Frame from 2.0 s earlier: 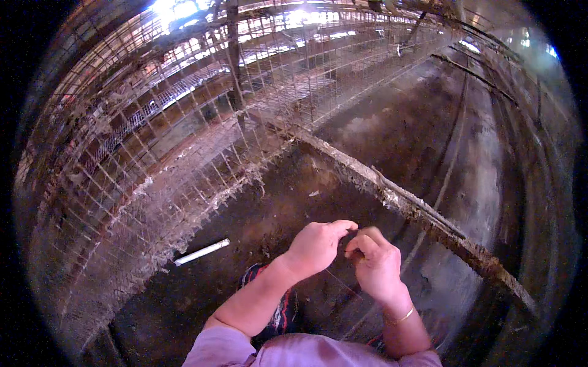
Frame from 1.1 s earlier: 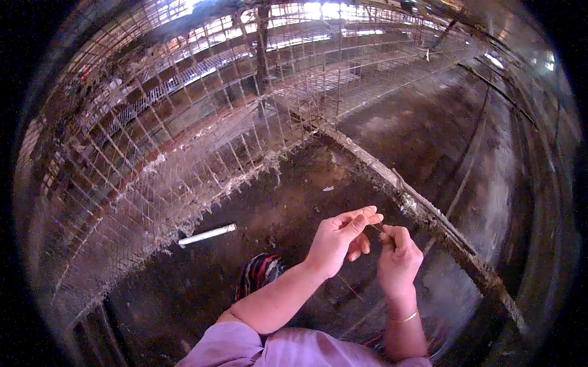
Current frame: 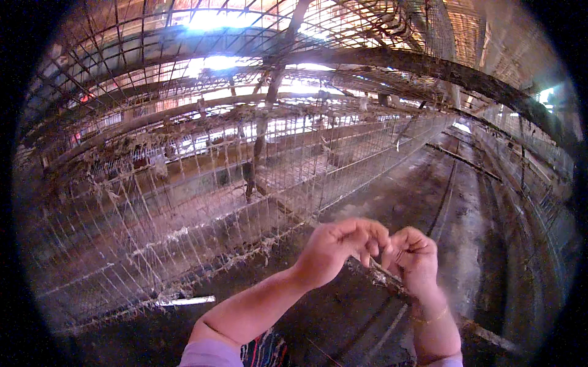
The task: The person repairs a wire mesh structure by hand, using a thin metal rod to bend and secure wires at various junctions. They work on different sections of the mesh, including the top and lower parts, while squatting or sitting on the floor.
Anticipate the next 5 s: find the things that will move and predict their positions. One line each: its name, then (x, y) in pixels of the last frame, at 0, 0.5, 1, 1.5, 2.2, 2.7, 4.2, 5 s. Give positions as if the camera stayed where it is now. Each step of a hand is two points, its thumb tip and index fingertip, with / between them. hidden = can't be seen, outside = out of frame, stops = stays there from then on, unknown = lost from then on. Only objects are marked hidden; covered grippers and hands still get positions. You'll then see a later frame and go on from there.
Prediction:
thin tie wire: (386, 250) (373, 186) (392, 119) (402, 114) (399, 162) (393, 185) (343, 57) (341, 57)
left hand: (369, 228)/(380, 240) (364, 139)/(368, 138) (314, 77)/(314, 65) (318, 80)/(318, 50) (327, 66)/(322, 51) (336, 62)/(328, 52) (337, 72)/(340, 66) (337, 81)/(334, 64)
right hand: (387, 249)/(391, 248) (382, 187)/(383, 193) (399, 121)/(400, 129) (407, 118)/(410, 122) (406, 162)/(410, 167) (404, 190)/(406, 190) (362, 68)/(356, 58) (353, 67)/(347, 56)

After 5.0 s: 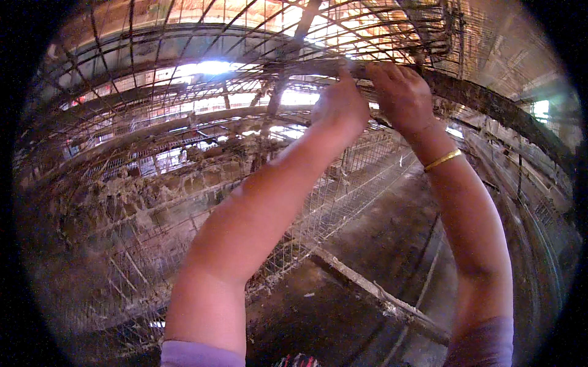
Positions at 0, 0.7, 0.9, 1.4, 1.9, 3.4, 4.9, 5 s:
bent metal hook rod: (406, 306) (406, 306) (406, 306) (406, 306) (406, 306) (406, 306) (435, 170) (437, 169)
thin tie wire: (358, 70) (361, 71) (362, 70) (359, 77) hidden hidden (364, 88) (366, 89)
left hand: (351, 97)/(346, 77) (342, 90)/(351, 75) (344, 86)/(349, 73) (352, 86)/(345, 75) (348, 69)/(343, 74) outside (368, 94)/(362, 87) (369, 95)/(363, 87)
right hand: (375, 84)/(369, 70) (378, 79)/(375, 71) (382, 82)/(376, 71) (369, 82)/(369, 72) (355, 77)/(356, 78) outside (434, 179)/(438, 166) (434, 175)/(438, 162)

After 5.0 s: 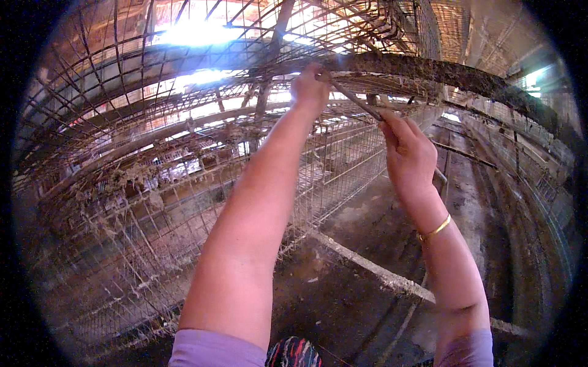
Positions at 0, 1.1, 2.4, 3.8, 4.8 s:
bent metal hook rod: (390, 125) (392, 89) (394, 93) (359, 129) (366, 134)
thin tie wire: (322, 72) (314, 67) (317, 67) (315, 89) (317, 91)
left hand: (324, 76)/(319, 70) (318, 74)/(311, 69) (316, 75)/(316, 71) (312, 113)/(303, 116) (313, 123)/(305, 122)
right hand: (384, 128)/(385, 115) (384, 88)/(384, 83) (393, 100)/(390, 88) (352, 130)/(354, 144) (357, 132)/(367, 146)

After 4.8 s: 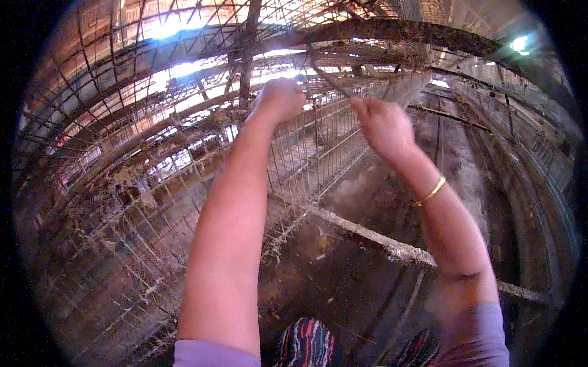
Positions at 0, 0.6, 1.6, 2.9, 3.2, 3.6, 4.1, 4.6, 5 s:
bent metal hook rod: (360, 103) (345, 98) (310, 110) (376, 111) (437, 227) (446, 252) (452, 255) stops
thin tie wire: (304, 64) (302, 59) (301, 61) (289, 64) hidden hidden hidden hidden hidden
left hand: (304, 96)/(296, 97) (302, 98)/(299, 96) (298, 98)/(302, 96) (283, 91)/(284, 82) (339, 238)/(343, 233) (263, 243)/(270, 231) (243, 236)/(260, 215) (256, 232)/(273, 216) (258, 225)/(274, 210)
right hand: (351, 102)/(362, 115) (348, 96)/(349, 117) (311, 97)/(306, 101) (372, 115)/(363, 98) (435, 228)/(432, 217) (445, 251)/(447, 244) (448, 253)/(452, 249) stops

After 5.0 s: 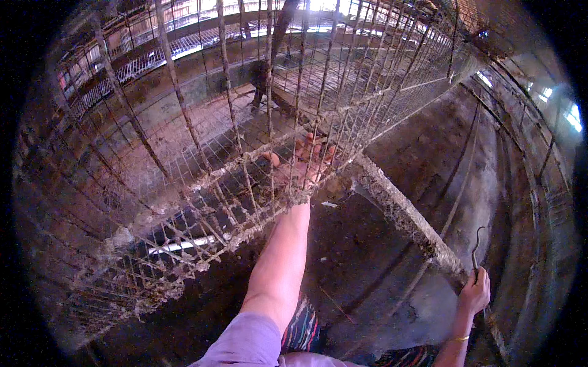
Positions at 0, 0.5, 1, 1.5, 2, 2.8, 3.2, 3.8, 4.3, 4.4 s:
bent metal hook rod: (477, 275) (476, 272) (477, 272) (477, 275) (474, 280) (406, 305) (397, 298) (390, 296) (389, 299) (383, 302)
left hand: (271, 151)/(300, 137) (290, 153)/(310, 142) (285, 159)/(303, 153) (278, 149)/(300, 143) (281, 166)/(305, 151) (314, 314)/(312, 312) (307, 311)/(306, 308) stops
right hand: (474, 274)/(480, 270) (475, 276)/(480, 270) (475, 278)/(482, 272) (474, 274)/(479, 270) (471, 279)/(477, 272) (388, 302)/(386, 298) (381, 290)/(380, 286) (370, 289)/(369, 285) (370, 293)/(369, 288) (369, 294)/(367, 289)

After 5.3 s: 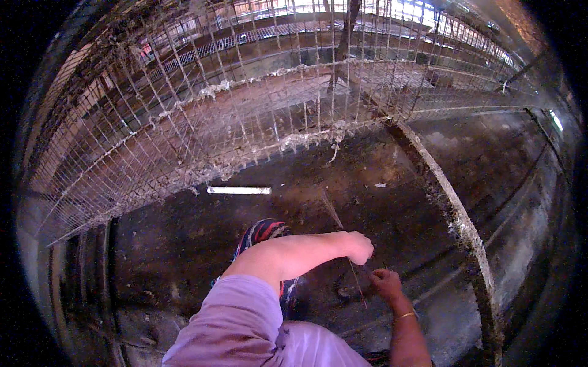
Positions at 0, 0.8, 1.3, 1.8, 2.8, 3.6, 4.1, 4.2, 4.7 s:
bent metal hook rod: (379, 280) (400, 285) stops
thin tie wire: (336, 217) (319, 219) (383, 237) (371, 237) (389, 237) (394, 214) (395, 199) (398, 193) (402, 194)
left hand: (358, 260)/(359, 260) (348, 243)/(349, 240) (356, 221)/(355, 215) (344, 184)/(354, 185) (383, 232)/(385, 222) (383, 206)/(385, 214) (392, 197)/(392, 200) (391, 185)/(394, 192) (410, 182)/(414, 187)
right hand: (370, 277)/(372, 276) (429, 293)/(432, 294) (407, 276)/(407, 277) (394, 271)/(395, 274) (400, 262)/(400, 262) (390, 247)/(381, 248) (393, 236)/(383, 234) (396, 229)/(386, 228) (398, 225)/(388, 223)

